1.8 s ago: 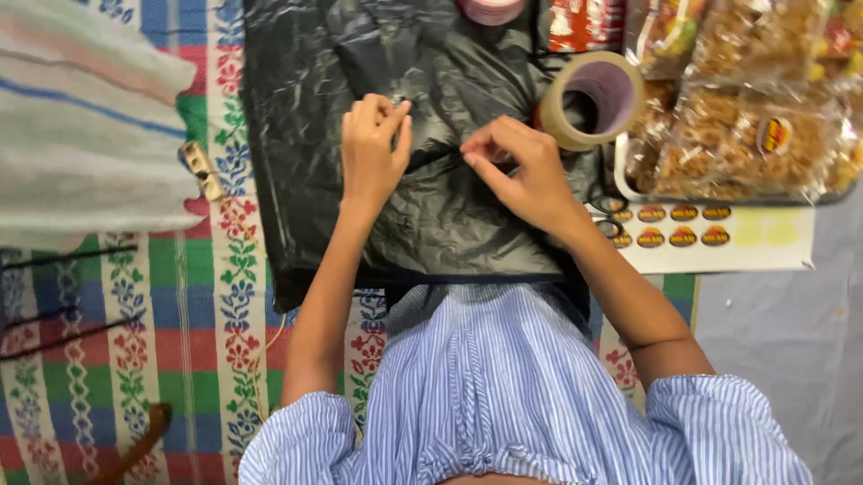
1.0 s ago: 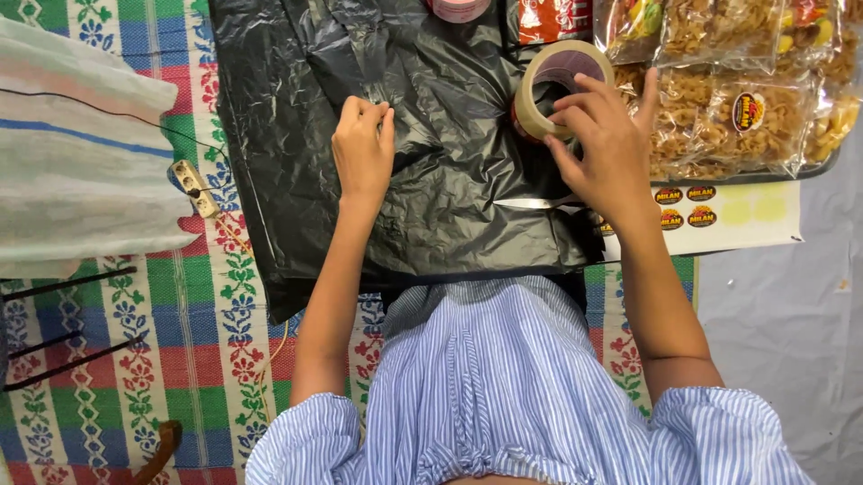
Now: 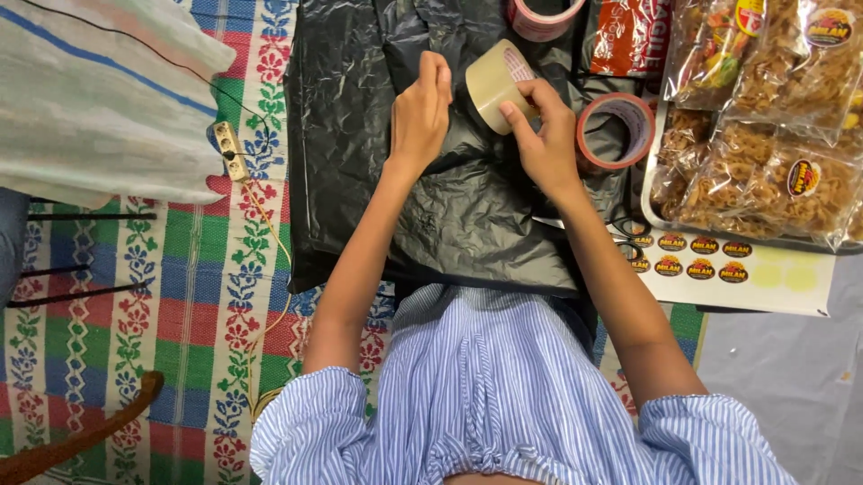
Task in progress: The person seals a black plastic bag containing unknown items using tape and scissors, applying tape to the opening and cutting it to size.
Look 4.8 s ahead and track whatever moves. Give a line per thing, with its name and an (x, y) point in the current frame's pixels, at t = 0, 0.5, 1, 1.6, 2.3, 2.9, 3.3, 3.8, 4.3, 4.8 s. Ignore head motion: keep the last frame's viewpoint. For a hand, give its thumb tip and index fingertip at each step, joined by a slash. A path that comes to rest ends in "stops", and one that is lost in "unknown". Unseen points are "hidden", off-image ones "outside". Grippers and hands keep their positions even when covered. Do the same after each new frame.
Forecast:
left hand: (446, 74)/(447, 80) (498, 107)/(474, 48) (472, 56)/(472, 31) (513, 94)/(508, 62) (510, 94)/(496, 56) (507, 95)/(494, 63) (504, 92)/(493, 63) (507, 96)/(494, 66) (505, 95)/(493, 70) (511, 103)/(491, 71)
right hand: (506, 101)/(512, 100) (517, 99)/(518, 96) (517, 95)/(519, 98) (524, 84)/(536, 43) (512, 76)/(515, 72) (498, 88)/(498, 77) (496, 89)/(495, 75) (494, 85)/(492, 82) (493, 84)/(503, 98) (491, 87)/(491, 81)

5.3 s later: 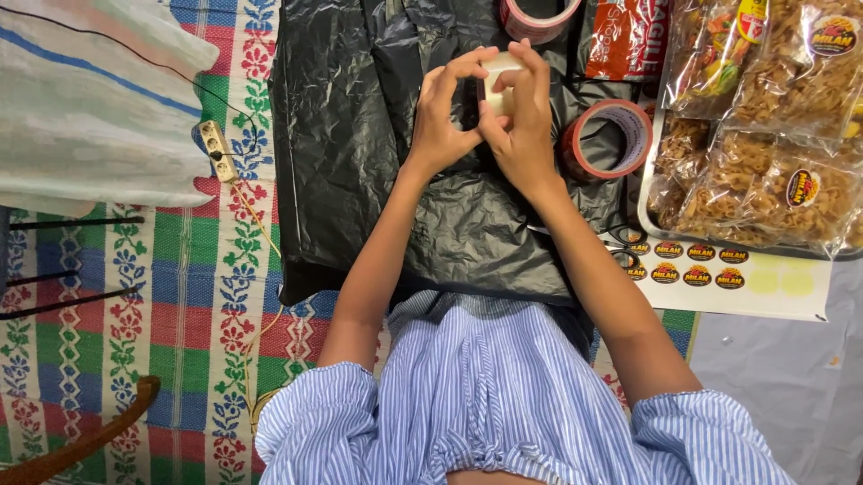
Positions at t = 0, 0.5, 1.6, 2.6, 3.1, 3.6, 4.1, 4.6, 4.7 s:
right hand: (487, 100)/(497, 91) (489, 101)/(497, 92) (485, 99)/(479, 89) (487, 99)/(493, 115) (486, 100)/(493, 95) (489, 101)/(492, 96) (488, 102)/(498, 95) (490, 99)/(503, 115) (491, 100)/(502, 109)

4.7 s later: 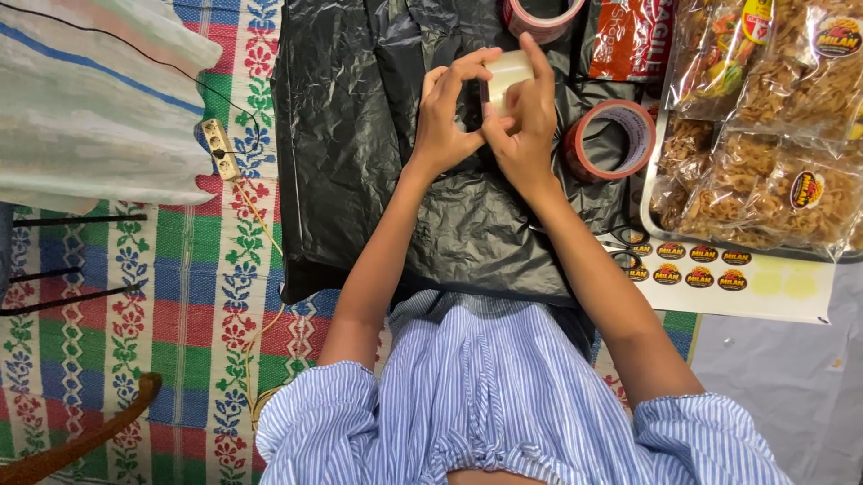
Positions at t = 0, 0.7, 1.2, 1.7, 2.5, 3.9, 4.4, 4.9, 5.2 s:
left hand: (511, 116)/(491, 84) (503, 109)/(489, 86) (512, 118)/(489, 85) (513, 118)/(492, 75) (514, 118)/(493, 81) (511, 107)/(507, 94) (509, 106)/(507, 85) stops
right hand: (494, 100)/(505, 108) (501, 98)/(516, 74) (500, 89)/(500, 87) (516, 88)/(503, 77) (516, 94)/(505, 80) (535, 74)/(531, 75) (530, 76)/(534, 77) (530, 84)/(529, 81) (538, 72)/(538, 85)

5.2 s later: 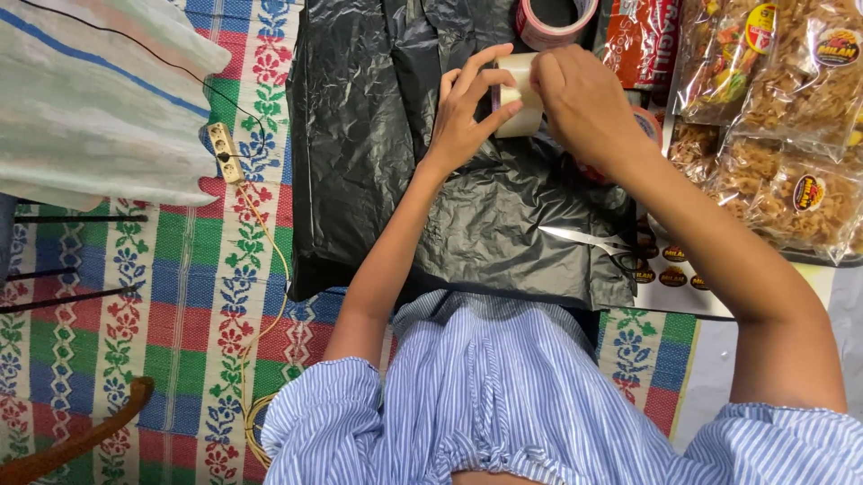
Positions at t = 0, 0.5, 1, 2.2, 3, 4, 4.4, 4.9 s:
roll of clear packing tape: (518, 94) (515, 96) (515, 97) (515, 99) (516, 101) (538, 101) (546, 104) (535, 103)
black-handled scissors: (601, 242) (601, 242) (601, 242) (601, 242) (601, 242) (601, 242) (607, 243) (629, 214)
left hand: (516, 103)/(517, 88) (519, 101)/(502, 71) (512, 101)/(497, 91) (512, 97)/(516, 81) (513, 98)/(516, 78) (522, 95)/(522, 76) (528, 96)/(535, 75) (518, 97)/(528, 81)
right hand: (548, 75)/(548, 87) (538, 70)/(547, 63) (529, 74)/(540, 74) (545, 94)/(531, 79) (522, 71)/(518, 61) (657, 269)/(637, 254) (657, 263)/(629, 224) (678, 240)/(660, 218)

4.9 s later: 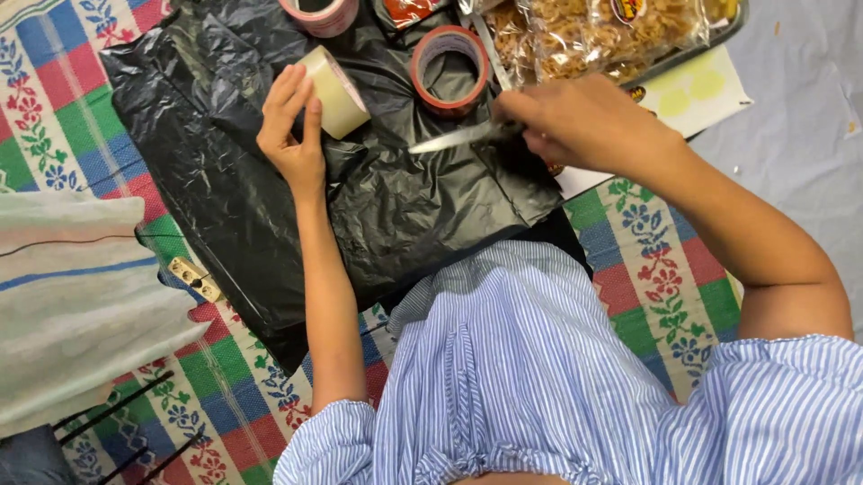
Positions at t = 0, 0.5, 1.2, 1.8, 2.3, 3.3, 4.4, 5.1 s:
roll of clear packing tape: (332, 93) (312, 94) stops
black-handled scissors: (483, 131) (409, 63) (373, 53) (331, 47) (289, 87) (306, 55) (383, 45) (374, 49)
left hand: (314, 98)/(308, 79) (318, 109)/(306, 90) (313, 106)/(302, 86) (317, 104)/(307, 87) (314, 100)/(289, 74) (318, 102)/(315, 99) (319, 103)/(303, 79) (321, 105)/(304, 80)
right hand: (540, 125)/(510, 117) (467, 89)/(423, 35) (429, 58)/(386, 32) (329, 72)/(306, 24) (336, 73)/(299, 65) (308, 59)/(288, 42) (443, 48)/(394, 16) (428, 42)/(388, 24)

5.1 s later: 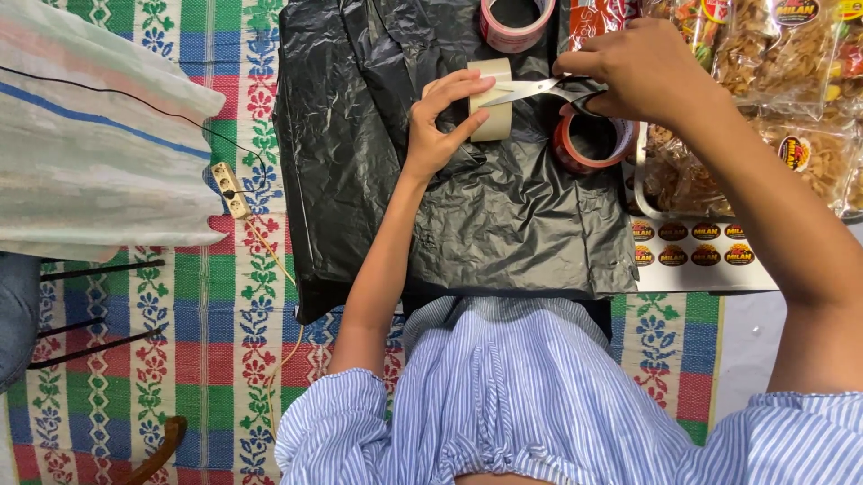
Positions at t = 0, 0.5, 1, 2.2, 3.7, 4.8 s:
roll of clear packing tape: (489, 100) (489, 100) (490, 101) (490, 101) (510, 100) (614, 114)
black-handled scissors: (550, 86) (550, 86) (553, 87) (558, 186) (543, 220) (543, 220)
left hand: (487, 112)/(489, 85) (487, 113)/(488, 86) (486, 112)/(487, 87) (486, 111)/(466, 55) (441, 105)/(423, 40) (444, 97)/(429, 41)
right hand: (593, 101)/(570, 70) (592, 92)/(571, 70) (593, 98)/(569, 71) (614, 196)/(589, 179) (501, 121)/(513, 104) (590, 156)/(597, 139)

